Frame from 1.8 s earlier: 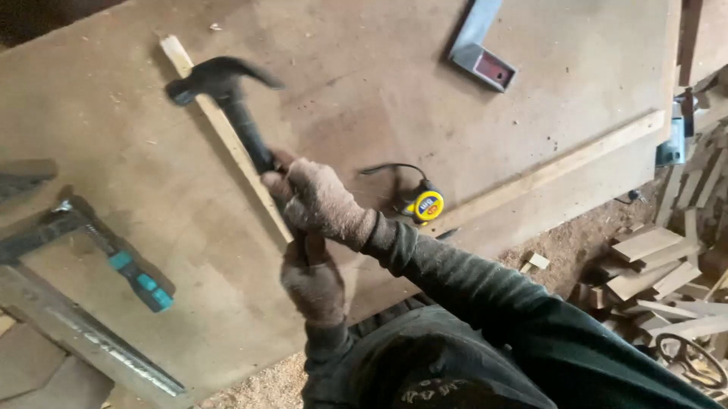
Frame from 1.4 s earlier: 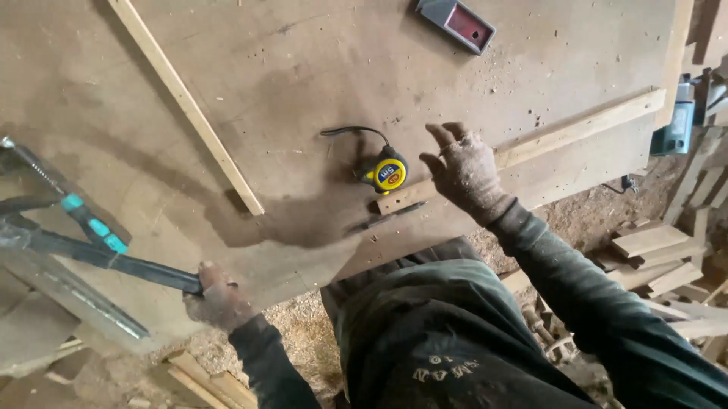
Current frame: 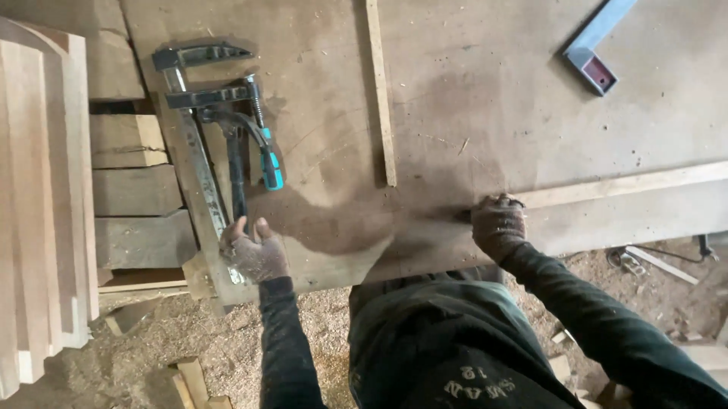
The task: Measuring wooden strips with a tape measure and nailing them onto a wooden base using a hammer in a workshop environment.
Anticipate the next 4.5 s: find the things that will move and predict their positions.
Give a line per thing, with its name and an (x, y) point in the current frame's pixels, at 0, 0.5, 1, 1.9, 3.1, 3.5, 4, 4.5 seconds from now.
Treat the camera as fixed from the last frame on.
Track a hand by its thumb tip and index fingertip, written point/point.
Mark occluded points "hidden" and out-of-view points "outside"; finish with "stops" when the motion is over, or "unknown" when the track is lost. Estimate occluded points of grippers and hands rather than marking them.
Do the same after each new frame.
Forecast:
claw hammer: (235, 165) (207, 174) stops
yellow tape measure: hidden hidden (339, 218) (292, 104) (109, 147) (287, 102) (303, 109) (303, 109)
dark pencil: (491, 210) (467, 211) (324, 193) (261, 86) outside (258, 84) (279, 73) (279, 73)
left hand: (256, 219)/(240, 217) (451, 233)/(439, 223) (357, 213)/(340, 197) (284, 94)/(272, 97) (69, 127)/(21, 129) (271, 90)/(270, 101) (312, 226)/(317, 237) (392, 277)/(398, 274)
right hand: (479, 228)/(490, 209) (473, 227)/(477, 219) (352, 194)/(347, 176) (422, 259)/(423, 251) (466, 285)/(473, 276) (483, 273)/(478, 272) (490, 269)/(486, 263) (525, 277)/(518, 261)

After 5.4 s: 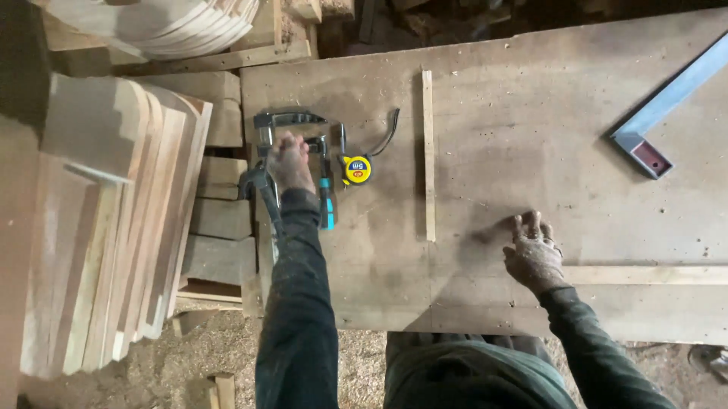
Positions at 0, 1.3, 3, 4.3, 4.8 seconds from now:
claw hammer: (267, 199) (267, 199) (267, 199) hidden (570, 297)
wooden strip with many drilled holes: hidden hidden outside outside (422, 356)
left hand: (292, 135)/(288, 133) (250, 33)/(277, 15) outside outside (410, 346)/(423, 357)
right hand: (505, 251)/(515, 218) (507, 238)/(513, 210) (490, 320)/(479, 307) unknown

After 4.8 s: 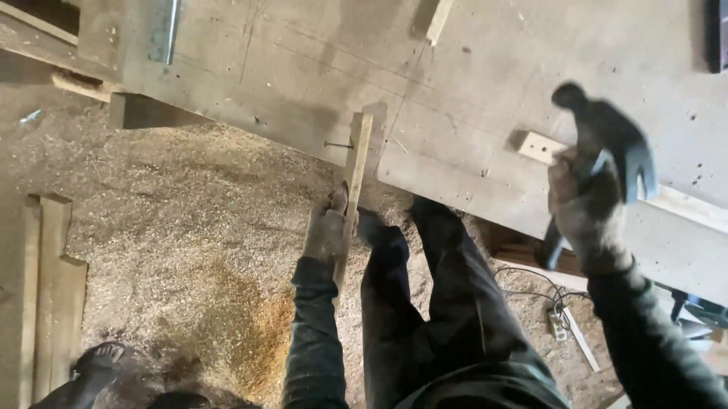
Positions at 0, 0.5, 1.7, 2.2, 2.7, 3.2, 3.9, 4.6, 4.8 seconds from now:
claw hammer: (586, 170) (538, 235) (463, 156) (464, 152) (453, 178) (440, 147) (680, 202) (689, 225) (689, 225)
wooden strip with many drilled holes: (351, 204) (367, 190) (366, 233) (364, 239) (382, 214) (383, 205) (394, 245) (409, 235) (411, 231)
left hand: (340, 188)/(352, 206) (355, 178)/(369, 192) (380, 187)/(374, 189) (381, 184)/(372, 187) (361, 136)/(365, 158) (357, 134)/(353, 153) (379, 220)/(394, 233) (421, 105)/(385, 124) (420, 108)/(390, 111)
right hand: (549, 143)/(549, 141) (514, 220)/(514, 214) (458, 199)/(462, 193) (456, 187)/(475, 192) (464, 210)/(455, 190) (445, 191)/(442, 162) (690, 211)/(698, 208) (404, 273)/(405, 271) (412, 274)/(402, 271)

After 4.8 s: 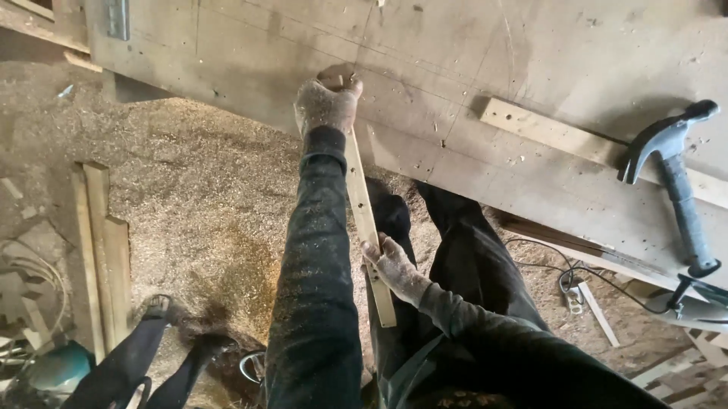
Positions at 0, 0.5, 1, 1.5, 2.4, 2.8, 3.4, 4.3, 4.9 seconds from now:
wooden strip with many drilled holes: (361, 204) (361, 207) (359, 207) (426, 182) (473, 112) (477, 113) (476, 21) (470, 13) (484, 9)
left hand: (361, 78)/(336, 82) (354, 70)/(348, 97) (328, 80)/(332, 95) (348, 226)/(337, 221) (326, 135)/(324, 103) (335, 134)/(334, 102) (338, 129)/(317, 112) (338, 116)/(330, 112) (366, 118)/(350, 69)
right hand: (364, 245)/(361, 242) (379, 282)/(373, 252) (378, 309)/(374, 296) (504, 259)/(519, 236) (613, 143)/(618, 126) (452, 110)/(439, 115) (449, 46)/(434, 62) (435, 48)/(428, 57) (494, 171)/(490, 169)

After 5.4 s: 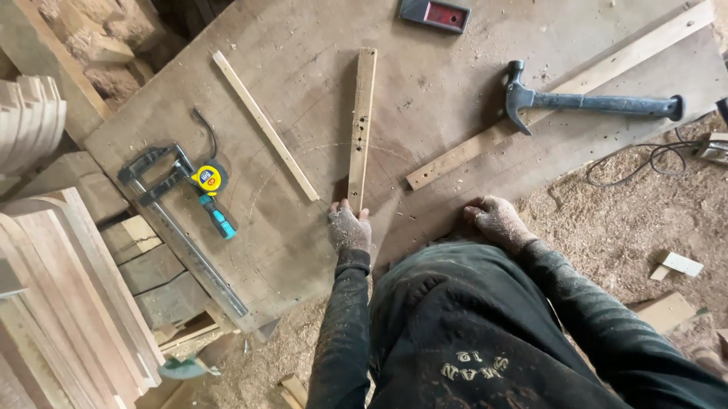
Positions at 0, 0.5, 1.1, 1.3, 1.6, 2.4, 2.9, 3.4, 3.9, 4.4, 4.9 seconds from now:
claw hammer: (586, 102) (586, 102) (555, 109) (540, 153) (447, 134) (348, 151) (349, 147) (306, 130) (304, 126) (291, 123) (283, 96)
wooden strip with many drilled holes: (359, 153) (326, 166) (341, 162) (334, 157) (316, 145) (281, 161) (275, 158) (273, 157) (278, 147) (287, 138) (286, 131)
left hand: (367, 211)/(343, 200) (352, 204)/(323, 198) (355, 199)/(338, 185) (357, 183)/(337, 178) (357, 160)/(334, 153) (348, 161)/(328, 155) (344, 159)/(323, 152) (343, 158)/(323, 151) (345, 159)/(334, 147) (344, 139)/(339, 151) (342, 136)/(333, 146)
right hand: (463, 210)/(461, 207) (470, 206)/(466, 197) (573, 116)/(586, 119) (541, 174)/(545, 172) (448, 175)/(440, 164) (336, 176)/(338, 137) (351, 177)/(352, 145) (310, 149)/(299, 144) (300, 155)/(299, 117) (279, 177)/(283, 160) (282, 149)/(260, 143)

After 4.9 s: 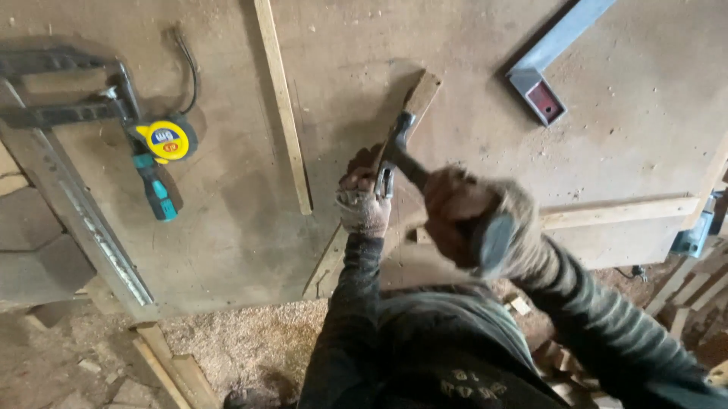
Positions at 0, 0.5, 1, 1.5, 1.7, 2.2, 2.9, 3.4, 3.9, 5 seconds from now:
claw hammer: (421, 176) (513, 195) (567, 269) (555, 228) (521, 204) (502, 195) stops
wooden strip with many drilled holes: (371, 187) (386, 206) (445, 253) (398, 213) (376, 200) (325, 177) (323, 165) stops
left hand: (386, 170)/(372, 178) (411, 183)/(401, 170) (458, 226)/(460, 216) (356, 232)/(333, 219) (352, 228)/(328, 223) (336, 225)/(311, 224) (336, 222)/(311, 221) (342, 221)/(310, 215) (339, 217)/(310, 214) (336, 217)/(312, 217)
right hand: (414, 276)/(398, 269) (541, 232)/(563, 252) (565, 326)/(574, 338) (479, 296)/(495, 289) (446, 268)/(455, 264) (434, 253)/(433, 247) (430, 252)/(434, 244) (429, 251)/(431, 242) stops

